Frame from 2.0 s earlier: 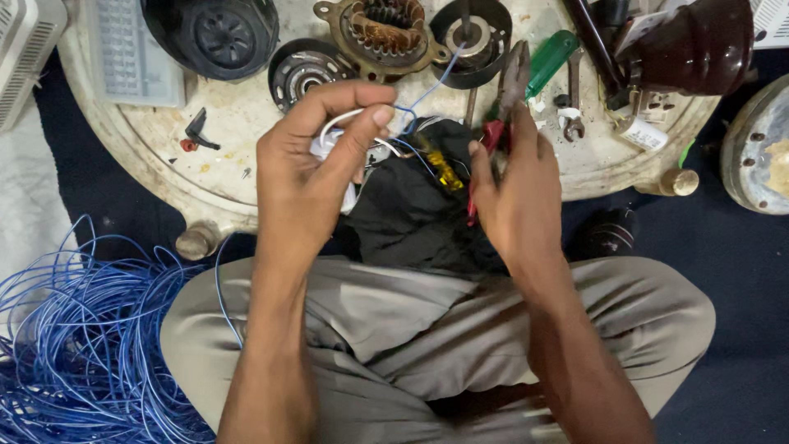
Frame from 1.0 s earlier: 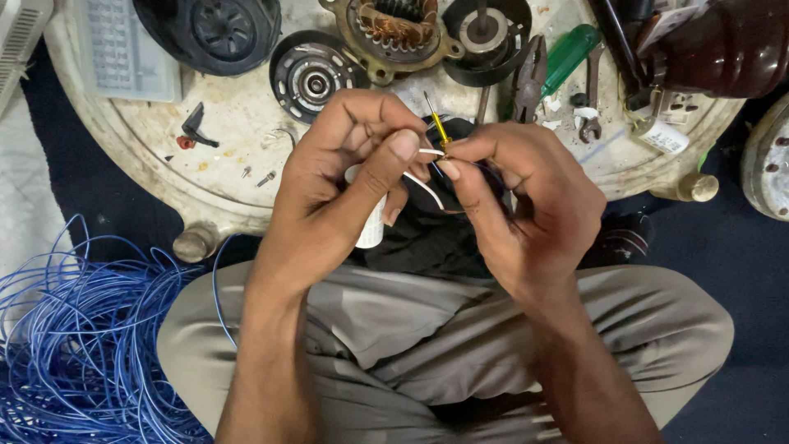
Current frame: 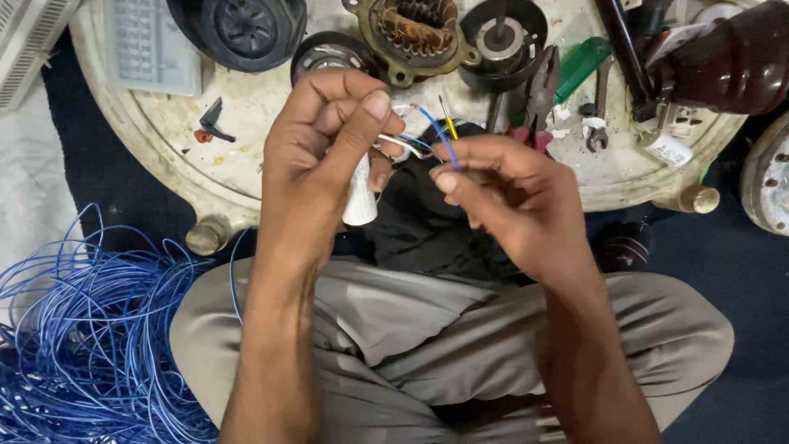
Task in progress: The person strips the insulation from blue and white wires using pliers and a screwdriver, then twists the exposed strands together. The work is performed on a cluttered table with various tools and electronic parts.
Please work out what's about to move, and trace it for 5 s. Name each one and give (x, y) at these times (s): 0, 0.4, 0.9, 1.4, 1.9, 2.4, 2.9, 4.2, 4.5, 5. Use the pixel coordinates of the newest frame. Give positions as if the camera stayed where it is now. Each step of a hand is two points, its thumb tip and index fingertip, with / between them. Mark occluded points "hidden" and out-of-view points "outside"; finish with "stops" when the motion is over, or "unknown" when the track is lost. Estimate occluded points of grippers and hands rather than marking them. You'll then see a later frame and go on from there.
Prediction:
red-handled pliers: (533, 126) (533, 126) (533, 126) (533, 126) (533, 126) (527, 125) (531, 131) (475, 135) (479, 125) (476, 139)
white capacitor with white leads: (359, 195) (353, 186) (368, 161) (398, 179) (391, 170) (357, 175) (379, 157) (344, 139) (349, 145) (347, 148)
short blue wire: (441, 133) (508, 100) (523, 80) (503, 113) (460, 170) (418, 147) (438, 152) (428, 132) (443, 137) (384, 176)
left hand: (376, 106)/(378, 95) (388, 137)/(378, 103) (428, 152)/(421, 125) (440, 183)/(449, 139) (435, 189)/(448, 157) (409, 129)/(407, 129) (441, 132)/(442, 111) (407, 104)/(404, 81) (411, 117)/(406, 97) (405, 121)/(402, 108)
right hand: (448, 182)/(444, 146) (545, 133)/(541, 88) (567, 115)/(565, 85) (545, 129)/(528, 94) (509, 153)/(507, 106) (476, 147)/(517, 111) (507, 150)/(528, 138) (456, 175)/(467, 165) (469, 165)/(491, 142) (467, 166)/(488, 146)

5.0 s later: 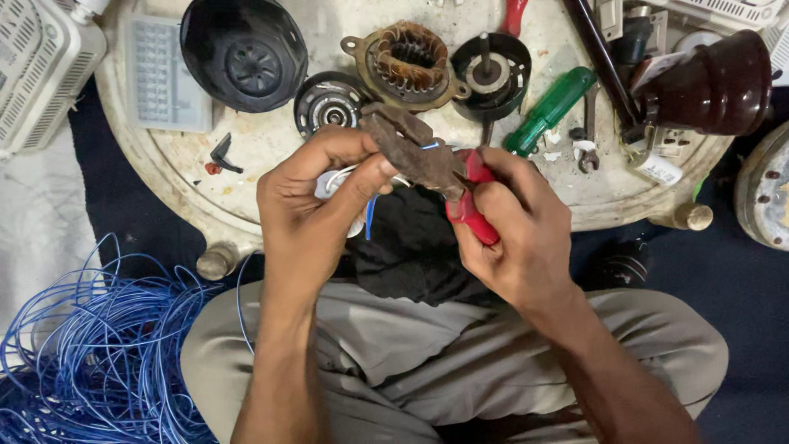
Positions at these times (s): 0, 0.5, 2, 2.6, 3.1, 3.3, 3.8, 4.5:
short blue wire: (371, 212) (423, 176) (389, 212) (436, 191) (439, 149) (438, 147) (424, 173) (408, 167)
left hand: (389, 161)/(386, 150) (396, 156)/(393, 141) (395, 163)/(394, 160) (403, 168)/(397, 160) (401, 172)/(393, 167) (403, 170)/(395, 167) (407, 165)/(405, 147) (388, 158)/(383, 143)
right hand: (453, 199)/(471, 182) (458, 195)/(471, 182) (451, 194)/(466, 165) (450, 195)/(469, 122) (464, 195)/(473, 129) (447, 202)/(458, 133) (439, 200)/(459, 152) (444, 200)/(456, 143)

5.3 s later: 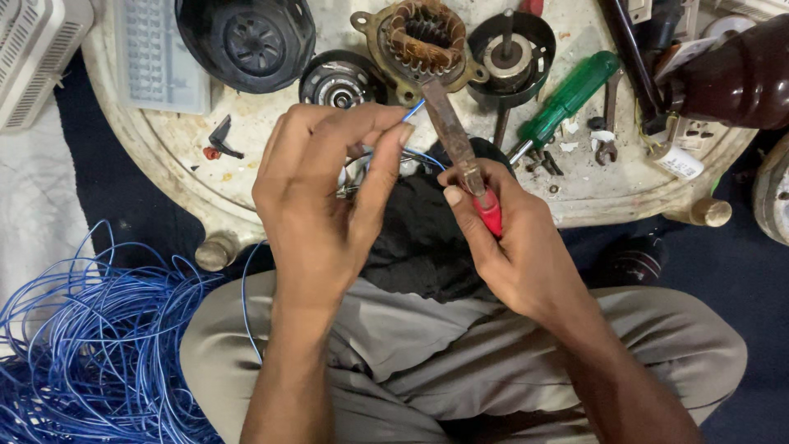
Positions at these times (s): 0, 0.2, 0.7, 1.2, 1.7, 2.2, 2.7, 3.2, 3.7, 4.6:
red-handled pliers: (471, 175) (476, 179) (496, 158) (484, 168) (489, 158) (486, 165) (488, 165) (475, 174) (486, 228) (554, 146)
white capacitor with white leads: (348, 179) (349, 170) (341, 175) (334, 181) (330, 178) (327, 175) hidden hidden hidden hidden
short blue wire: (419, 154) (421, 155) (440, 176) (430, 168) (421, 159) (444, 182) (420, 161) (262, 152) (278, 153) (361, 156)
left hand: (398, 135)/(386, 116) (393, 126)/(391, 126) (400, 149)/(405, 121) (380, 142)/(368, 136) (393, 129)/(394, 100) (382, 148)/(374, 142) (396, 143)/(402, 107) (378, 139)/(369, 125) (383, 142)/(389, 122) (409, 190)/(411, 182)
right hand: (454, 199)/(453, 185) (458, 189)/(478, 173) (505, 173)/(526, 128) (501, 194)/(503, 129) (508, 178)/(517, 124) (504, 186)/(511, 124) (494, 176)/(510, 152) (479, 192)/(497, 161) (514, 209)/(463, 224) (696, 143)/(545, 94)

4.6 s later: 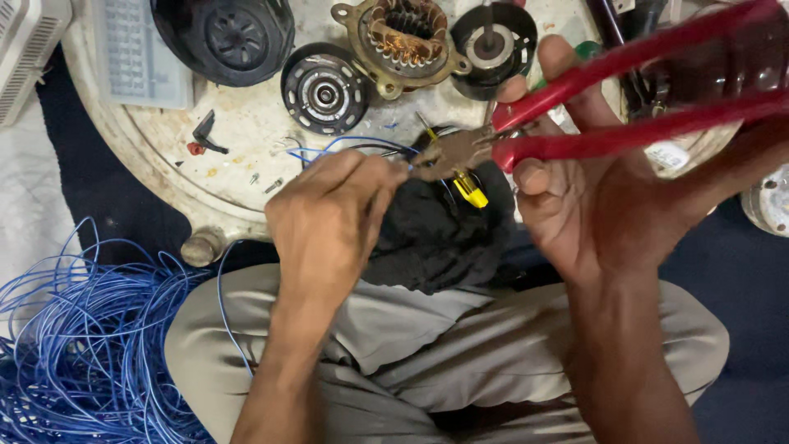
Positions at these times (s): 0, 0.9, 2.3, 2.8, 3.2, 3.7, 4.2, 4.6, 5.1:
red-handled pliers: (542, 130) (506, 174) (456, 112) (426, 153) (424, 155) (451, 149) (442, 155) (444, 156) (445, 147)
white capacitor with white leads: hidden hidden (314, 179) (359, 197) (377, 214) (343, 169) (317, 169) stops
short blue wire: (345, 143) (397, 201) (407, 138) (383, 174) (395, 121) (409, 119) (376, 97) (372, 161) (369, 161)
left hand: (396, 178)/(397, 169) (461, 284)/(466, 272) (370, 139)/(364, 139) (358, 112)/(361, 109) (398, 131)/(398, 128) (405, 134)/(395, 124) (365, 117)/(358, 94) (351, 117)/(347, 90) (351, 112)/(350, 88)
right hand: (685, 122)/(533, 76) (507, 81)/(482, 103) (518, 154)/(497, 113) (433, 275)/(422, 259) (402, 263)/(399, 238) (450, 198)/(441, 184) (430, 197)/(455, 180) (437, 183)/(460, 172) (445, 175)/(468, 163)

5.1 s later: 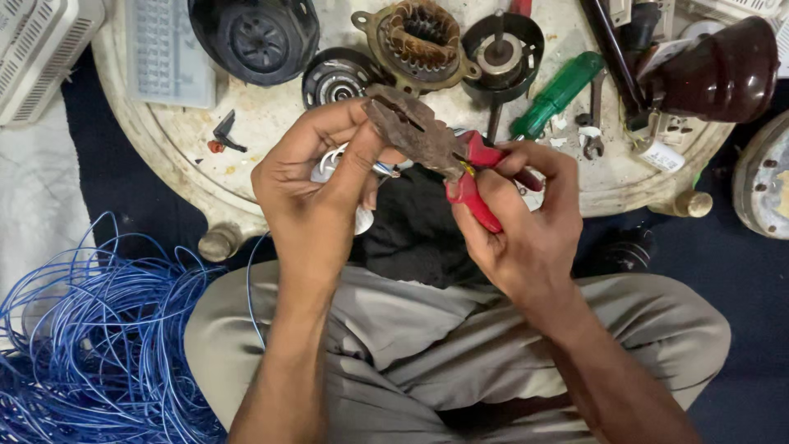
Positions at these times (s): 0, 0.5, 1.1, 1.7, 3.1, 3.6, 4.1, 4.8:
red-handled pliers: (456, 160) (457, 162) (459, 170) (477, 155) (450, 212) (456, 224) (447, 212) (476, 228)
white capacitor with white leads: (339, 179) (331, 174) (327, 166) (337, 162) hidden hidden hidden hidden
short blue wire: (387, 171) (395, 160) (405, 146) (402, 147) (387, 102) (407, 98) (410, 105) (418, 90)
left hand: (373, 127)/(372, 106) (376, 125)/(376, 110) (371, 111)/(377, 103) (363, 115)/(363, 100) (366, 109)/(373, 97) (391, 110)/(394, 88) (395, 114)/(407, 93) (399, 100)/(403, 77)
right hand: (456, 187)/(478, 176) (456, 182)/(479, 170) (451, 192)/(462, 165) (480, 168)/(505, 161) (434, 254)/(440, 268) (460, 262)/(459, 280) (439, 231)/(422, 241) (471, 247)/(459, 281)

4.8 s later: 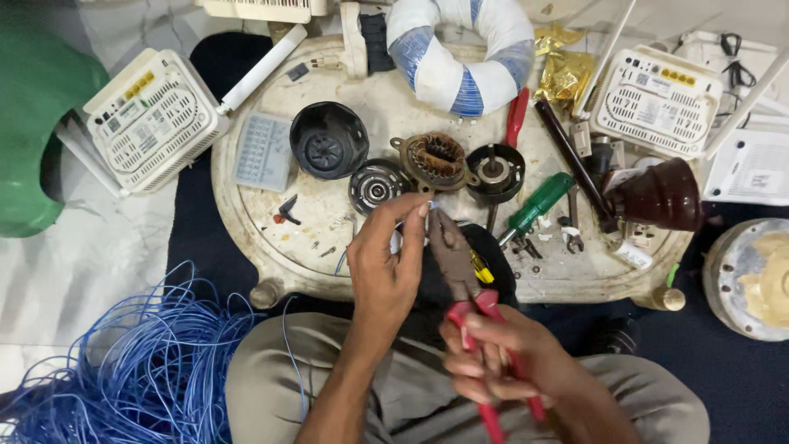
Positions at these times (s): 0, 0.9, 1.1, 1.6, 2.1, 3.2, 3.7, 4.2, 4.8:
red-handled pliers: (471, 302) (468, 313) (465, 300) (444, 300) (452, 290) (468, 294) (467, 325) (474, 330) (477, 329)
white capacitor with white leads: hidden (395, 255) hidden hidden hidden hidden (377, 243) (394, 254) (384, 252)
short blue wire: (430, 206) (437, 220) (438, 225) (430, 214) (341, 255) (352, 241) (424, 234) (454, 240) (416, 235)
left hand: (418, 211)/(421, 198) (420, 222)/(425, 209) (420, 226)/(423, 213) (410, 219)/(412, 210) (405, 212)/(407, 201) (433, 225)/(434, 208) (412, 215)/(417, 202) (441, 239)/(450, 226) (434, 240)/(433, 225)
right hand: (468, 317)/(459, 344) (467, 332)/(453, 355) (460, 324)/(463, 319) (437, 326)/(433, 334) (450, 317)/(451, 303) (463, 323)/(453, 306) (460, 361)/(422, 320) (470, 361)/(434, 332) (474, 357)/(444, 361)

